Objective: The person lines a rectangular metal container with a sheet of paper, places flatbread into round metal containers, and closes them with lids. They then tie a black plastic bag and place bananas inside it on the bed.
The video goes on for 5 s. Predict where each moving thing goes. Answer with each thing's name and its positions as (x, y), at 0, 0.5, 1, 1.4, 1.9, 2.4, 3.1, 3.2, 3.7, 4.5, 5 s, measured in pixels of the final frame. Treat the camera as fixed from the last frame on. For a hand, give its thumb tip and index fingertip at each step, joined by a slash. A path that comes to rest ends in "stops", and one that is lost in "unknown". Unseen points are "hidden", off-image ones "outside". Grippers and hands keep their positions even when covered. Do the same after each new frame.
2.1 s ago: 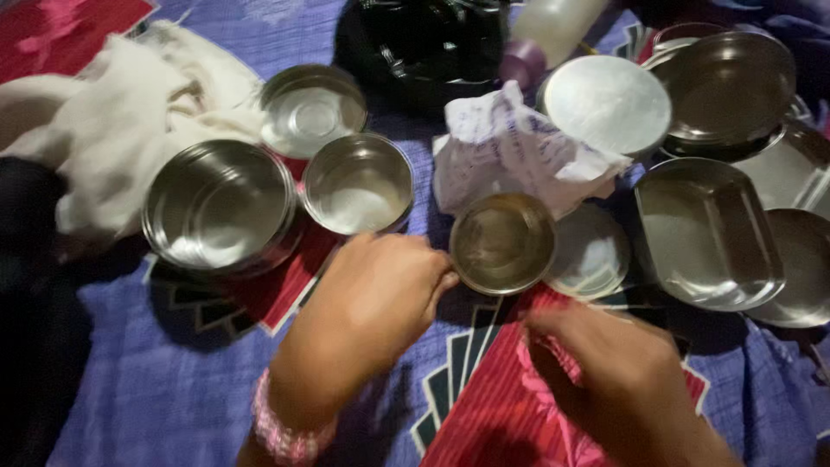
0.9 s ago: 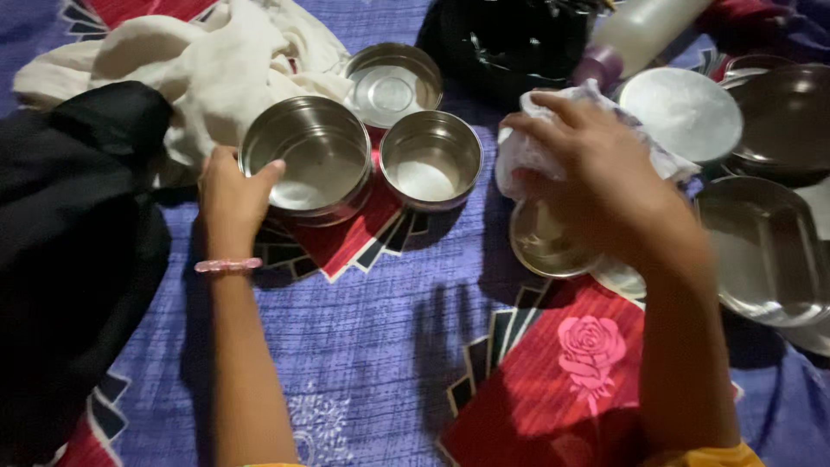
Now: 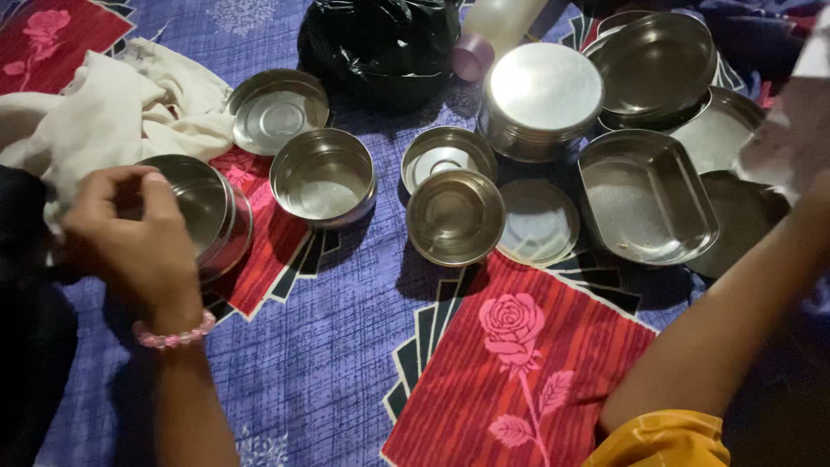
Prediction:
crumpled handwritten paper: (562, 77) (661, 40) (389, 137) (351, 255) (321, 255) (222, 288) (239, 232) (261, 225) (304, 214) (320, 245) (314, 234)
large empty round steel container: (197, 214) (172, 223) stops
left hand: (151, 190)/(155, 185) (235, 166)/(233, 167) (331, 209)/(240, 130) (353, 252)/(325, 198) (299, 235)/(292, 198) (215, 248)/(225, 186) (149, 188)/(201, 164) (194, 185)/(236, 169) (265, 179)/(306, 180) (302, 217)/(331, 195) (238, 203)/(329, 174)

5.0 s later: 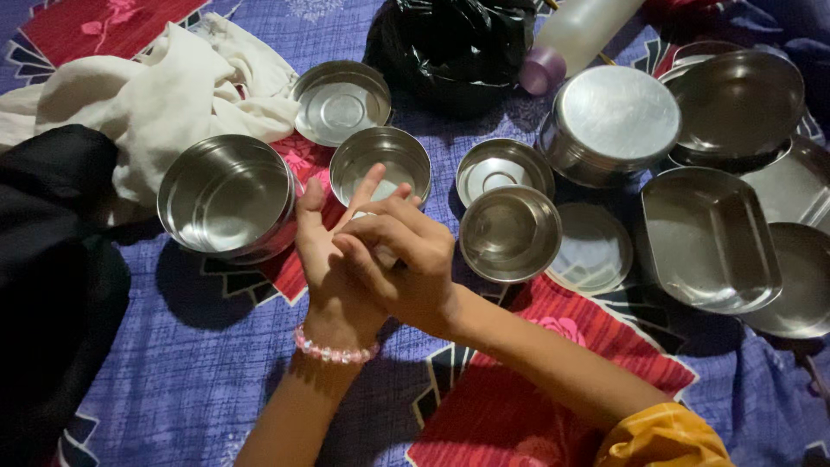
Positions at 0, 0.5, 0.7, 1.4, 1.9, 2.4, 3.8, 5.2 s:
crumpled handwritten paper: (367, 223) hidden hidden hidden hidden hidden (177, 268) (177, 268)
round steel flatbread tin: (608, 125) (608, 125) (608, 125) (608, 125) (598, 118) (613, 112) (390, 220) (356, 207)
large round steel lid: hidden hidden hidden hidden hidden hidden (390, 204) (423, 193)
left hand: (298, 183)/(386, 164) (59, 276)/(179, 201) outside/(11, 259) (1, 182)/(28, 174) (205, 171)/(156, 151) (232, 178)/(191, 146) (293, 195)/(341, 163) (283, 190)/(366, 165)
right hand: (341, 235)/(350, 222) (361, 208)/(371, 256) (200, 270)/(212, 304) (562, 112)/(663, 42) (561, 169)/(640, 81) (593, 132)/(679, 74) (445, 164)/(425, 172) (423, 286)/(450, 98)

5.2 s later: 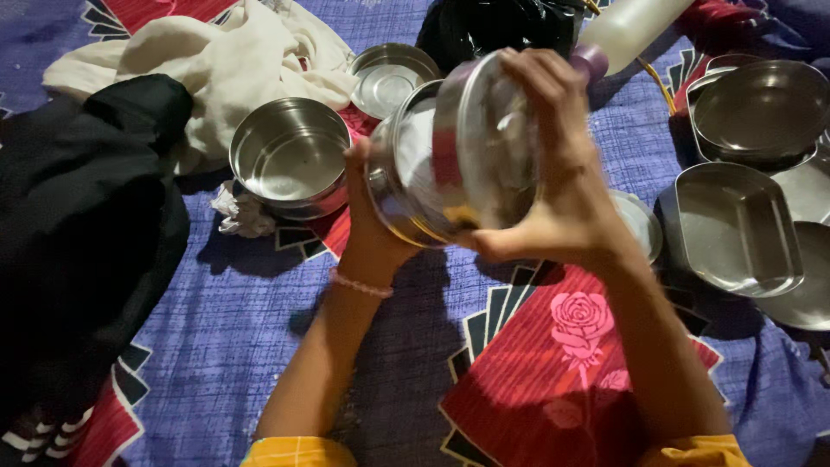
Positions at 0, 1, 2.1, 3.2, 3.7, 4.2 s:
round steel flatbread tin: (418, 166) (513, 276) (460, 253) (574, 246) (663, 215) (672, 225)
large round steel lid: (490, 145) (620, 129) (663, 108) stops
rectangular steel container: (734, 230) (734, 230) (734, 230) (734, 230) outside outside
white paper sheet: (419, 156) (419, 156) (450, 258) (710, 218) stops
left hand: (356, 145)/(425, 134) (450, 197)/(481, 250) (433, 215)/(441, 204) (540, 181)/(519, 167) (630, 159)/(572, 156) (470, 179)/(456, 168)
right hand: (480, 227)/(532, 58) (659, 129)/(667, 122) (449, 297)/(455, 225) (684, 252)/(733, 232) (729, 248)/(761, 253) outside

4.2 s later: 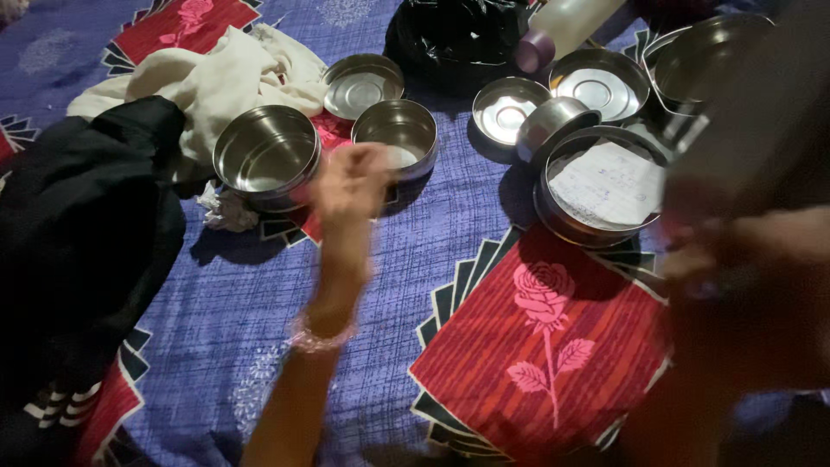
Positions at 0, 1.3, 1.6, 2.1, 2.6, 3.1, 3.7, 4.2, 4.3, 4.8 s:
rectangular steel container: (752, 130) (415, 243) stops
white paper sheet: (607, 184) (595, 179) (623, 167) (422, 204) (415, 251) (421, 250) (421, 243) (421, 249) stops
left hand: (390, 150)/(390, 147) (331, 136)/(327, 137) (330, 142)/(328, 146) (398, 172)/(411, 194) (407, 235)/(414, 218) (411, 238)/(408, 232) (414, 274)/(411, 266) (404, 281)/(406, 268) stops
right hand: (680, 274)/(704, 250) (615, 160)/(636, 132) (690, 139)/(694, 130) (463, 209)/(462, 201) (425, 253)/(414, 233) (422, 261)/(423, 230) (435, 234)/(442, 213) (418, 221)/(429, 211) (420, 223)/(427, 211) (418, 230)/(413, 194)

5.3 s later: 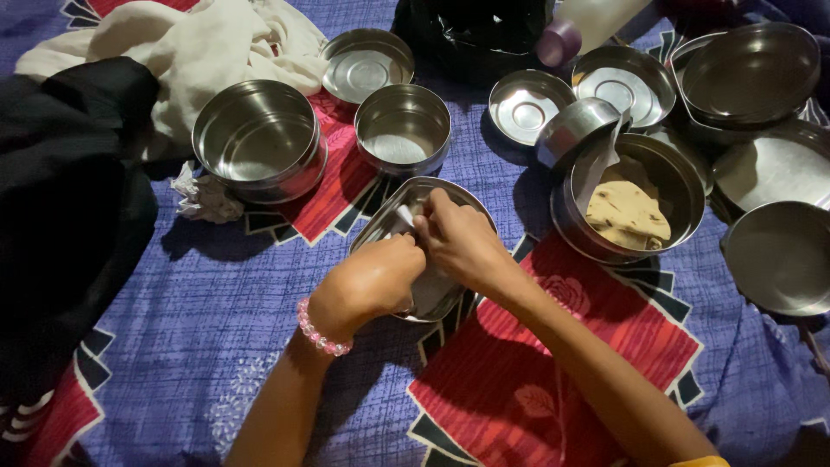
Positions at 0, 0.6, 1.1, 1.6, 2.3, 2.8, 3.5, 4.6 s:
white paper sheet: (425, 259) (428, 262) (431, 253) (428, 255) (425, 253) (425, 241) (434, 226) (426, 264)
left hand: (409, 293)/(410, 275) (408, 284)/(411, 279) (411, 279)/(417, 268) (408, 267)/(415, 258) (409, 256)/(413, 253) (406, 268)/(410, 265) (420, 257)/(421, 243) (401, 259)/(413, 221)
right hand: (417, 221)/(431, 218) (406, 229)/(416, 200) (434, 225)/(425, 198) (458, 238)/(444, 208) (461, 256)/(454, 238) (447, 262)/(451, 239) (441, 282)/(441, 257) (433, 260)/(422, 231)

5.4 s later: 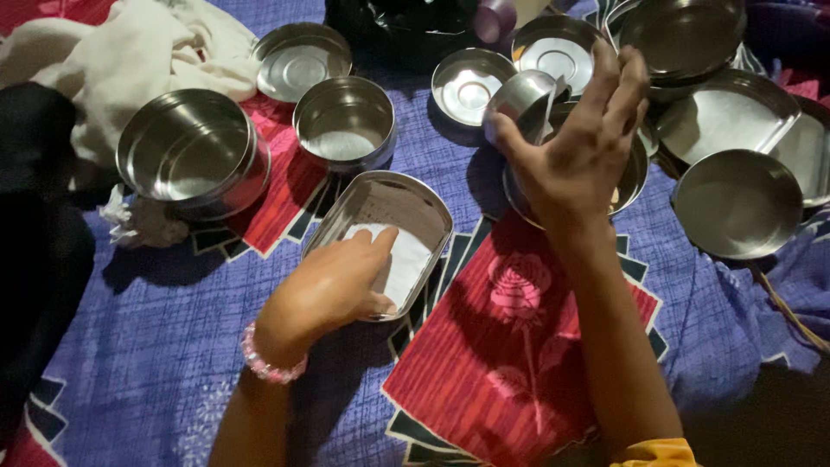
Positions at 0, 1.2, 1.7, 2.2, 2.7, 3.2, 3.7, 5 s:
white paper sheet: (545, 114) (580, 152) (563, 142) stops
flatbread: (569, 192) (569, 192) (588, 177) (637, 134) (760, 117) (478, 248) (404, 199) (324, 199)
left hand: (386, 306)/(388, 239) (399, 281)/(383, 232) (401, 282)/(386, 229) (400, 281)/(386, 228) (426, 233)/(418, 203) (429, 233)/(425, 187) (400, 193)/(409, 189) (277, 206)/(318, 162)
right hand: (504, 118)/(597, 54) (588, 197)/(603, 168) (599, 178)/(602, 147) (675, 125)/(665, 114) (661, 123)/(676, 101) (560, 258)/(609, 230) (463, 217)/(452, 176) (272, 262)/(289, 184)

